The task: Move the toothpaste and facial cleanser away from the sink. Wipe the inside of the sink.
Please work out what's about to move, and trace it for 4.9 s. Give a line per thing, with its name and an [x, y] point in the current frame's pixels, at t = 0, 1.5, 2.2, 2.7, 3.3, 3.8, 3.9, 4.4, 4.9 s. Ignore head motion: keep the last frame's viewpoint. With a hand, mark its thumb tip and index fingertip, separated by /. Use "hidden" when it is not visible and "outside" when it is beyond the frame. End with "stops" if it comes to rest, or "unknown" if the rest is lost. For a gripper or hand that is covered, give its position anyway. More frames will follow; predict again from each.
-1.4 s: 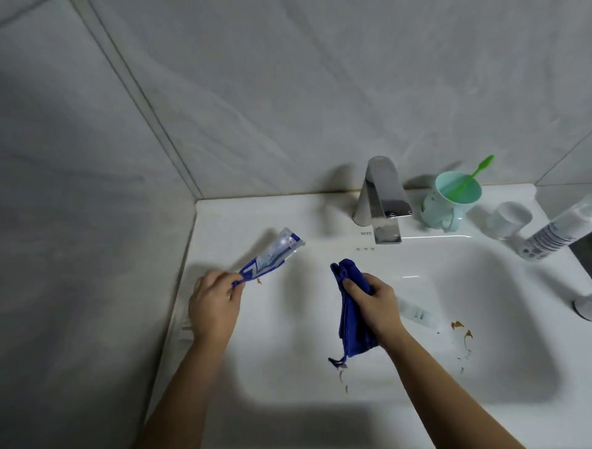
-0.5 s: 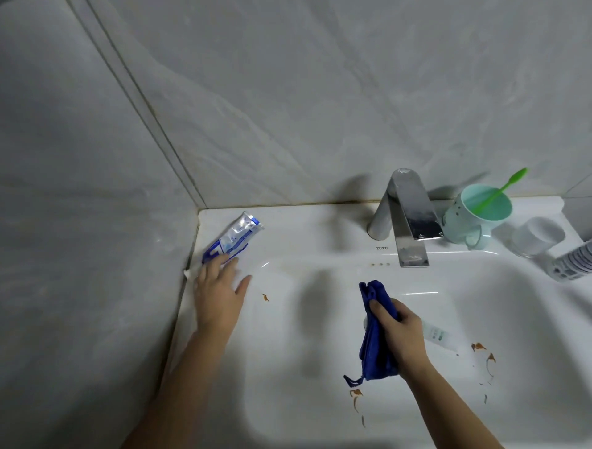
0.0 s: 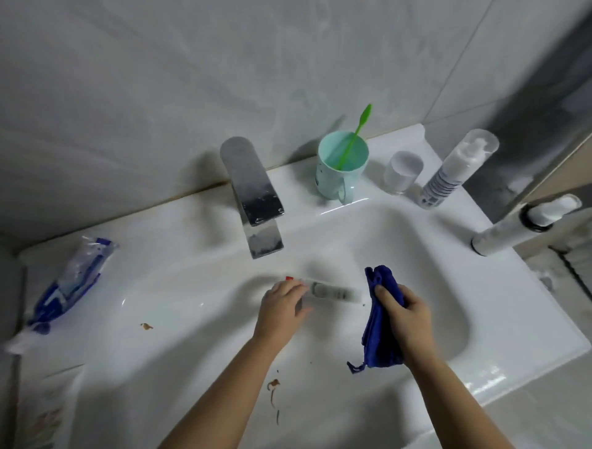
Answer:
white and green toothpaste tube: [322, 290] [173, 242] [164, 236] stops
dark blue cleaning cloth: [381, 319] [266, 307] [357, 384] [452, 368] [408, 338] [374, 341] [373, 360] [319, 389] [310, 395]
left hand: [306, 310]/[306, 291] [167, 259]/[161, 243] [219, 354]/[213, 336] outside outside outside outside outside outside
right hand: [374, 288]/[377, 298] [255, 274]/[263, 290] [339, 347]/[343, 353] [417, 344]/[416, 335] [383, 334]/[391, 329] [355, 341]/[356, 332] [354, 361]/[351, 352] [301, 391]/[299, 383] [295, 399]/[293, 390]

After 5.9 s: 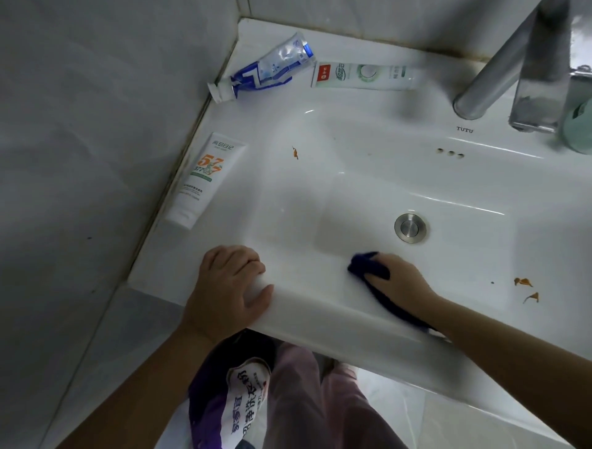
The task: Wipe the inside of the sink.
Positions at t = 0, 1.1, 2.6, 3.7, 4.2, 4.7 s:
dark blue cleaning cloth: [381, 286] [286, 266] [303, 178] [302, 219] [285, 207] [271, 239]
left hand: [269, 281]/[259, 274] [251, 274]/[235, 242] [254, 201]/[251, 172] [254, 201]/[252, 176] [223, 240]/[220, 220] [211, 307]/[203, 276]
right hand: [363, 269]/[363, 258] [267, 264]/[275, 253] [302, 162]/[309, 155] [299, 197]/[305, 181] [285, 186]/[290, 173] [262, 228]/[264, 205]

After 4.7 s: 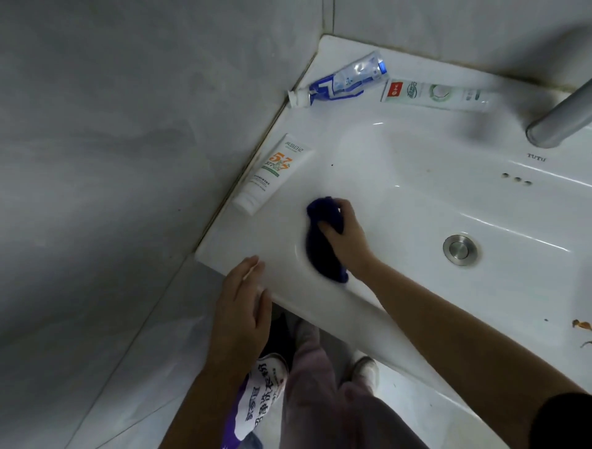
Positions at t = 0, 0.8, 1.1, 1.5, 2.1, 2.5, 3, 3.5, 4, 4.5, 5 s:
dark blue cleaning cloth: [323, 238] [282, 231] [290, 239] [333, 176] [387, 189] [414, 182] [402, 151] [353, 184] [456, 212] [361, 190] [435, 225]
left hand: [268, 288]/[263, 260] [247, 292]/[240, 274] [275, 251]/[269, 231] [318, 181]/[314, 166] [359, 132]/[360, 121] [351, 132]/[358, 119] [352, 132]/[360, 118] [362, 131]/[359, 114] [355, 136]/[357, 116] [347, 139]/[357, 116] [348, 144]/[357, 116]
right hand: [317, 226]/[321, 205] [279, 238]/[280, 219] [284, 252]/[285, 228] [332, 165]/[336, 155] [405, 180]/[414, 180] [436, 171]/[451, 169] [408, 142]/[417, 138] [354, 167]/[358, 156] [480, 204]/[504, 208] [364, 175]/[364, 162] [456, 217]/[467, 216]

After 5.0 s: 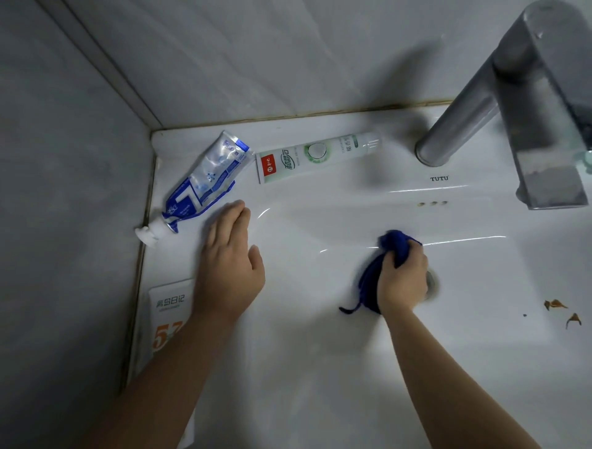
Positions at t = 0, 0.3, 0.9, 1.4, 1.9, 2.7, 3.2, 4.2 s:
dark blue cleaning cloth: [381, 269] [302, 274] [352, 269] [360, 267] [302, 287] [298, 285] [304, 238] [419, 276]
left hand: [249, 248]/[242, 211] [249, 247]/[243, 210] [244, 249]/[240, 211] [245, 249]/[240, 212] [248, 247]/[240, 208] [248, 247]/[241, 208] [251, 244]/[240, 210] [288, 247]/[274, 213]
right hand: [396, 254]/[404, 246] [304, 253]/[311, 237] [364, 251]/[367, 238] [379, 242]/[387, 233] [302, 261]/[304, 248] [295, 263]/[296, 244] [312, 225]/[322, 205] [419, 258]/[417, 238]

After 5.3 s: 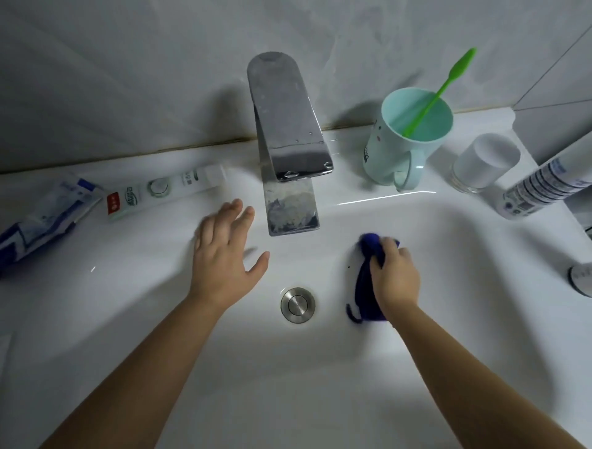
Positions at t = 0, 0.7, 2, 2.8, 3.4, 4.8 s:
dark blue cleaning cloth: [368, 278] [323, 303] [407, 278] [421, 340] [408, 280] [336, 284]
left hand: [264, 248]/[246, 210] [252, 327]/[235, 297] [274, 349]/[253, 309] [275, 348]/[253, 312] [271, 350]/[252, 311] [245, 342]/[231, 311]
right hand: [377, 256]/[380, 243] [311, 285]/[310, 260] [403, 267]/[387, 249] [411, 333]/[391, 313] [401, 295]/[394, 260] [324, 282]/[345, 259]

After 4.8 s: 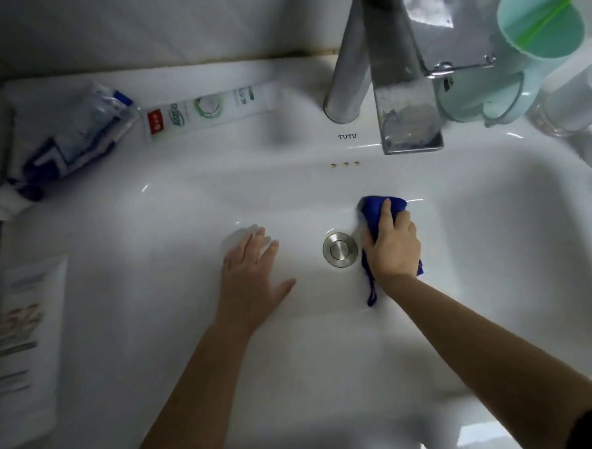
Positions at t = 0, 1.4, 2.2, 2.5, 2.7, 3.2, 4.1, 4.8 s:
dark blue cleaning cloth: [379, 231] [321, 297] [292, 240] [285, 287] [262, 239] [174, 208] [288, 285] [228, 402]
left hand: [290, 281]/[272, 251] [168, 326]/[133, 292] [169, 329]/[132, 292] [169, 327]/[133, 291] [167, 326]/[132, 290] [170, 327]/[134, 290] [166, 327]/[134, 293] outside
right hand: [368, 228]/[391, 206] [312, 294]/[308, 260] [281, 235]/[296, 206] [277, 284]/[276, 259] [251, 241]/[263, 214] [178, 218]/[168, 179] [288, 295]/[268, 271] [206, 410]/[204, 392]

